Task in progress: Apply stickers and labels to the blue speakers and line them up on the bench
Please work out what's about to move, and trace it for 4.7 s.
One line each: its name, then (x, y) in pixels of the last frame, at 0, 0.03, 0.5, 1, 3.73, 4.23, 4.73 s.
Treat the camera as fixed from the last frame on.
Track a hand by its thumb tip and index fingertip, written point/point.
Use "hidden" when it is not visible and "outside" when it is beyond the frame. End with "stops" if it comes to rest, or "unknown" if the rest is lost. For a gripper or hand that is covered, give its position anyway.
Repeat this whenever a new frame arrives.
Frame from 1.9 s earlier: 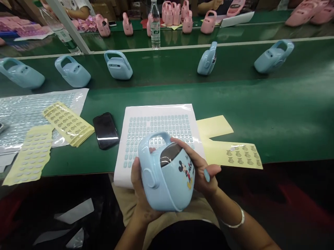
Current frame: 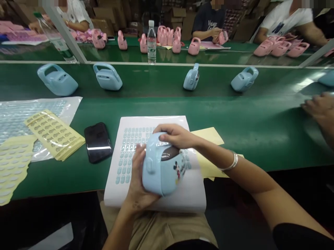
blue Mickey speaker: (163, 165) (162, 154) (169, 77) (150, 83) stops
blue Mickey speaker: (192, 78) (192, 78) (192, 78) hidden (160, 191) (159, 191) (157, 189)
right hand: (157, 134)/(151, 134) (154, 127)/(151, 127) (164, 67)/(165, 68) unknown

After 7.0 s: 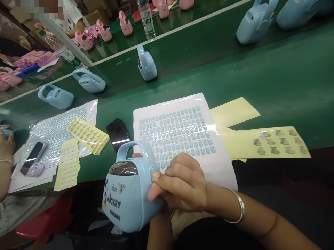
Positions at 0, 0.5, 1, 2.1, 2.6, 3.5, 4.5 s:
blue Mickey speaker: hidden (134, 166) (227, 129) (223, 124) (216, 131) (198, 126) (192, 130)
right hand: (143, 193)/(154, 181) (207, 173)/(194, 153) (264, 133)/(257, 132) (278, 144)/(282, 146) (232, 141)/(240, 144) (261, 128)/(266, 131) (186, 111)/(188, 116)

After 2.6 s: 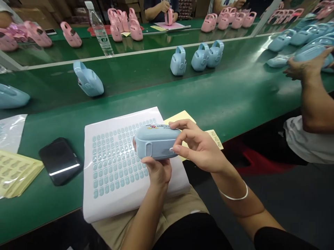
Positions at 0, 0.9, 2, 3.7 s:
blue Mickey speaker: (156, 142) (146, 139) (143, 143) (111, 76)
blue Mickey speaker: (178, 62) (178, 62) (178, 62) (144, 170)
left hand: (141, 159)/(139, 130) (144, 142)/(138, 131) (146, 153)/(140, 135) (103, 210)/(123, 155)
right hand: (171, 148)/(176, 150) (192, 134)/(196, 137) (142, 125)/(145, 130) (118, 141)/(104, 138)

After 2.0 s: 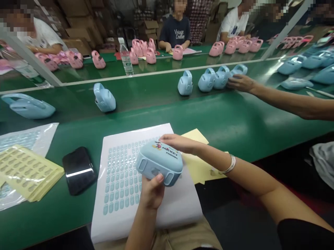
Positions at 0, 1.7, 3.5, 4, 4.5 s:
blue Mickey speaker: (159, 161) (141, 103) stops
blue Mickey speaker: (185, 84) (158, 188) (150, 199) (154, 201) (150, 198)
left hand: (161, 172)/(154, 151) (121, 231)/(138, 171) (156, 214)/(125, 196) (154, 214)/(134, 199) (152, 214)/(130, 196)
right hand: (156, 142)/(159, 146) (138, 159)/(126, 155) (154, 212)/(153, 219) (150, 207)/(152, 218) (146, 204)/(145, 206)

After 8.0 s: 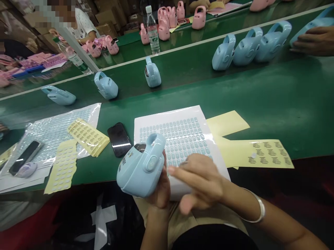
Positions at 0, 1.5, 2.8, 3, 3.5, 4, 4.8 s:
blue Mickey speaker: (141, 167) (196, 141) (197, 141) (196, 141) (200, 142) (195, 142) (183, 144)
left hand: (141, 164)/(152, 150) (176, 140)/(191, 129) (184, 154)/(181, 133) (182, 156)/(178, 131) (185, 160)/(170, 129) (200, 152)/(162, 135) (185, 151)/(168, 130)
right hand: (178, 217)/(165, 170) (256, 151)/(259, 155) (253, 157)/(257, 160) (264, 167)/(270, 168) (214, 150)/(219, 154) (200, 141)/(204, 144) (257, 140)/(264, 144)

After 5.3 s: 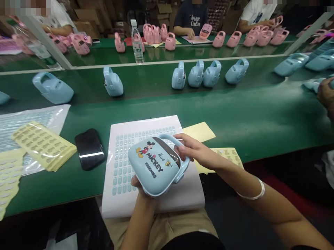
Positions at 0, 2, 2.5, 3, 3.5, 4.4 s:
blue Mickey speaker: (157, 164) (128, 91) stops
blue Mickey speaker: (179, 77) (99, 191) (69, 195) (106, 182) (124, 183) (148, 184)
left hand: (133, 173)/(150, 145) (53, 247)/(103, 172) outside/(67, 175) (78, 232)/(100, 169) unknown
right hand: (178, 145)/(172, 140) (125, 149)/(118, 139) (153, 186)/(149, 180) (155, 165)/(152, 165) (144, 208)/(147, 213) (145, 192)/(148, 196)

